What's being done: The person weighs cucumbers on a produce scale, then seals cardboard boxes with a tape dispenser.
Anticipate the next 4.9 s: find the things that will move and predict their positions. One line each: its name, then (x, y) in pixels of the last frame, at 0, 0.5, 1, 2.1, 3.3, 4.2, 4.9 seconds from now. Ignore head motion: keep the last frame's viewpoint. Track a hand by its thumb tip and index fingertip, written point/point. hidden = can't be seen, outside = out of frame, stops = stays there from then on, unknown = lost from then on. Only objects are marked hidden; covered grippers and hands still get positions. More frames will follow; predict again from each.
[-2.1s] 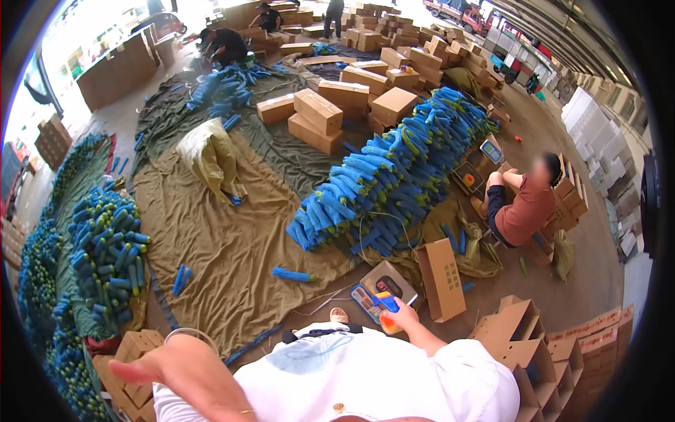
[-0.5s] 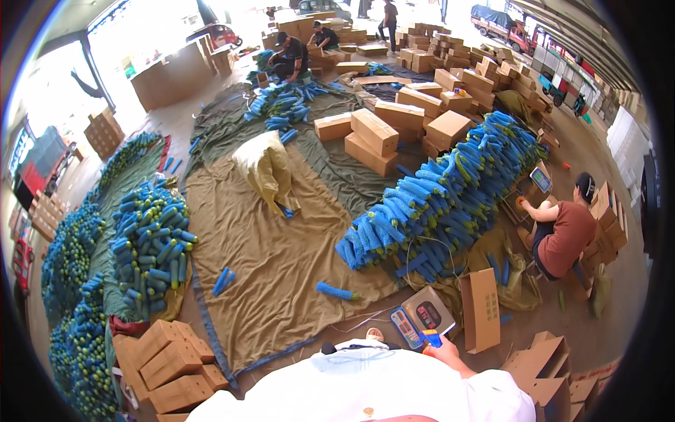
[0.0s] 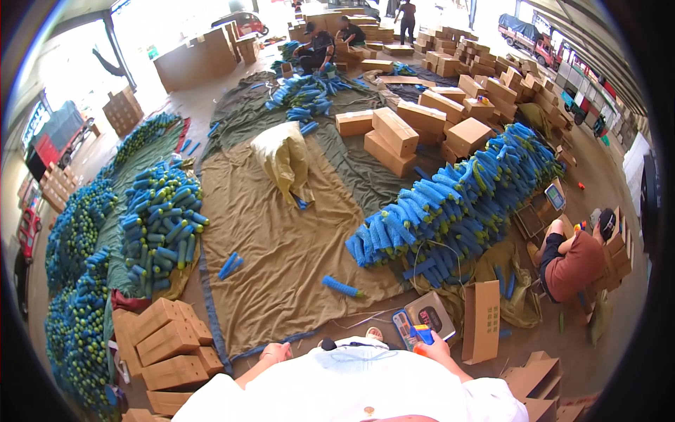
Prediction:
blue and orange tape dispenser: (423, 337) (425, 342) (425, 337) (428, 329) (425, 335) (424, 345) (423, 350)
left hand: (288, 344)/(289, 356) (284, 345)/(285, 356) (287, 345)/(289, 350) (289, 341)/(290, 348) (288, 343)/(290, 349) (276, 345)/(274, 344) (276, 345)/(275, 348)

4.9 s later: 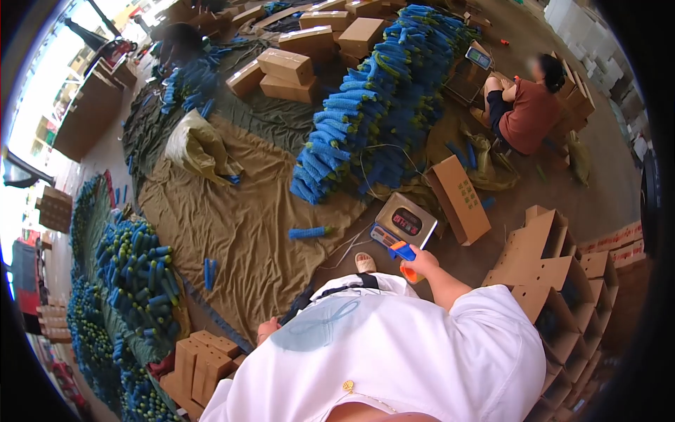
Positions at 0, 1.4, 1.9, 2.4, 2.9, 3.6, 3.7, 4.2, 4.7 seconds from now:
left hand: (277, 322)/(278, 325) (280, 324)/(273, 316) (281, 318)/(278, 314) (279, 310)/(277, 306) (279, 308)/(281, 309) (277, 306)/(281, 313) (276, 306)/(281, 312) (271, 307)/(280, 313) (232, 292)/(238, 291)

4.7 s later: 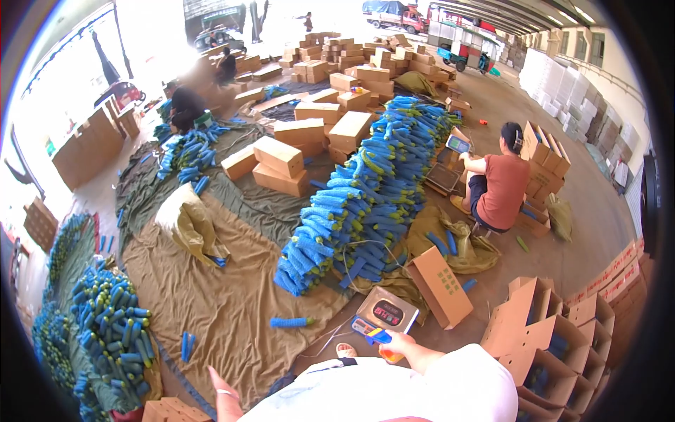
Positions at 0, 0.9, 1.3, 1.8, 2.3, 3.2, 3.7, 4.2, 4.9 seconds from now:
blue and orange tape dispenser: (385, 343) (375, 330) (341, 333) (280, 366) (226, 367) (128, 345) (108, 345) (93, 344) hidden
left hand: (214, 368)/(219, 368) (139, 333)/(185, 301) outside/(173, 419) outside outside outside (114, 409)/(117, 410) (124, 408)/(129, 407) (153, 371)/(160, 371)
right hand: (379, 350)/(387, 331) (376, 337)/(375, 322) (346, 340)/(342, 320) (284, 371)/(272, 352) (228, 371)/(219, 353) (128, 346)/(124, 336) (109, 337)/(108, 330) (94, 347)/(93, 342) unknown

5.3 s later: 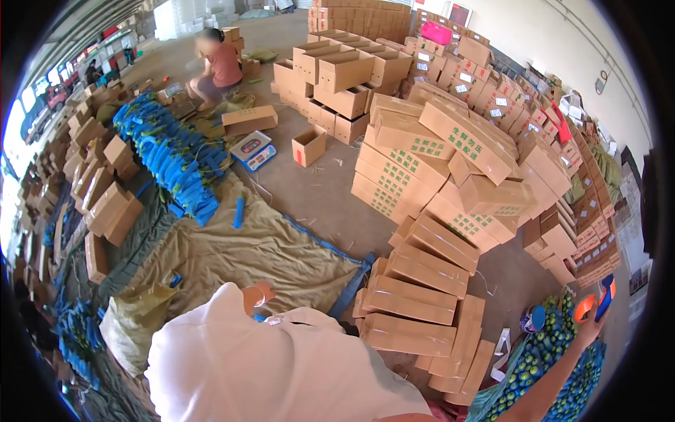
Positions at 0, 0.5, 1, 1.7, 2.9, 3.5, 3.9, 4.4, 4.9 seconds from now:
blue and orange tape dispenser: (598, 301) (610, 301) (544, 363) (421, 415) outside outside outside outside outside
left hand: (262, 304)/(270, 297) (292, 293)/(294, 291) (284, 293)/(284, 291) (310, 295)/(311, 297) (379, 330)/(375, 330) (447, 322)/(442, 322) (471, 349)/(467, 349) (481, 383)/(478, 381) (514, 395)/(506, 398)

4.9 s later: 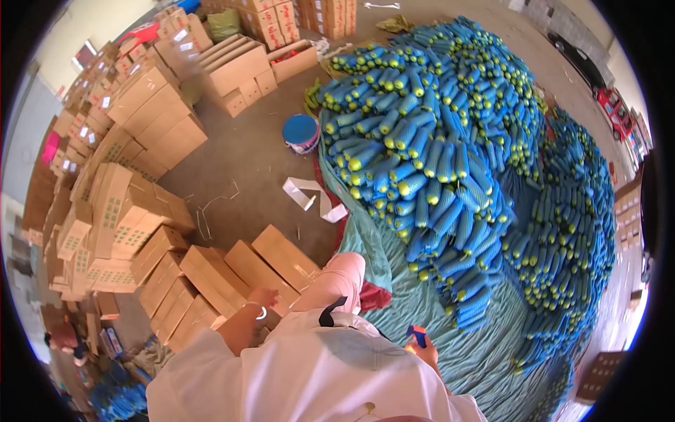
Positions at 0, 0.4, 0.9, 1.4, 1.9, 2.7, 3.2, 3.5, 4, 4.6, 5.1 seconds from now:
blue and orange tape dispenser: (416, 339) (420, 271) (353, 164) (319, 124) (244, 86) (165, 88) (135, 75) (136, 78) (130, 75) (134, 79) (135, 78)
left hand: (277, 288)/(278, 297) (261, 275)/(264, 279) (222, 184)/(228, 191) (220, 200)/(226, 204) (204, 164)/(215, 171) (180, 170)/(182, 175) (203, 181)/(202, 183) (183, 160)/(184, 165) (143, 144)/(147, 152) (103, 62)/(114, 55) (103, 52)/(116, 47)
right hand: (410, 343)/(425, 335) (416, 275)/(431, 265) (347, 166)/(363, 159) (317, 126)/(324, 120) (240, 87)/(243, 83) (167, 84)/(164, 83) (141, 75)/(134, 72) (142, 77)/(135, 75) (134, 74)/(128, 68) (136, 80)/(132, 73) (139, 81)/(134, 74)

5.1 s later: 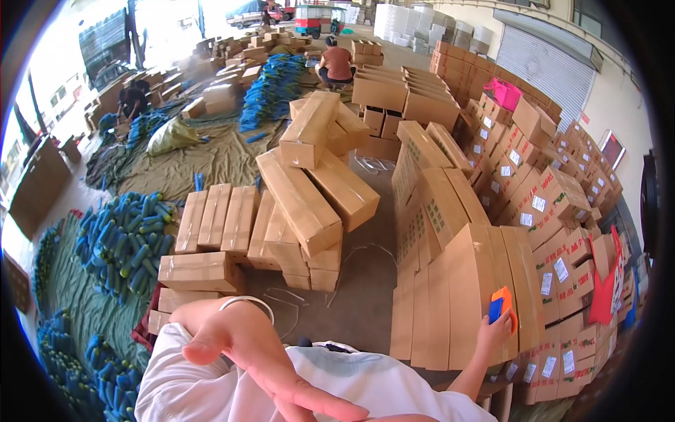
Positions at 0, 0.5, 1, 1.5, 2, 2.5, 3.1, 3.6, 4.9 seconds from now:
blue and orange tape dispenser: (501, 309) (501, 309) (500, 309) (500, 308) (500, 307) (499, 308) (438, 288) (316, 361) (398, 379)
left hand: (167, 371)/outside (209, 299)/(346, 384) (215, 374)/outside (241, 396)/(361, 414) (297, 407)/(395, 404) (252, 395)/(359, 395) (330, 316)/(338, 321) (302, 386)/(312, 361) (245, 420)/outside
right hand: (488, 318)/(512, 307) (489, 319)/(512, 307) (489, 319)/(512, 308) (488, 314)/(509, 306) (490, 315)/(511, 309) (492, 316)/(513, 308) (450, 311)/(451, 290) (340, 367)/(322, 350) (391, 389)/(407, 373)

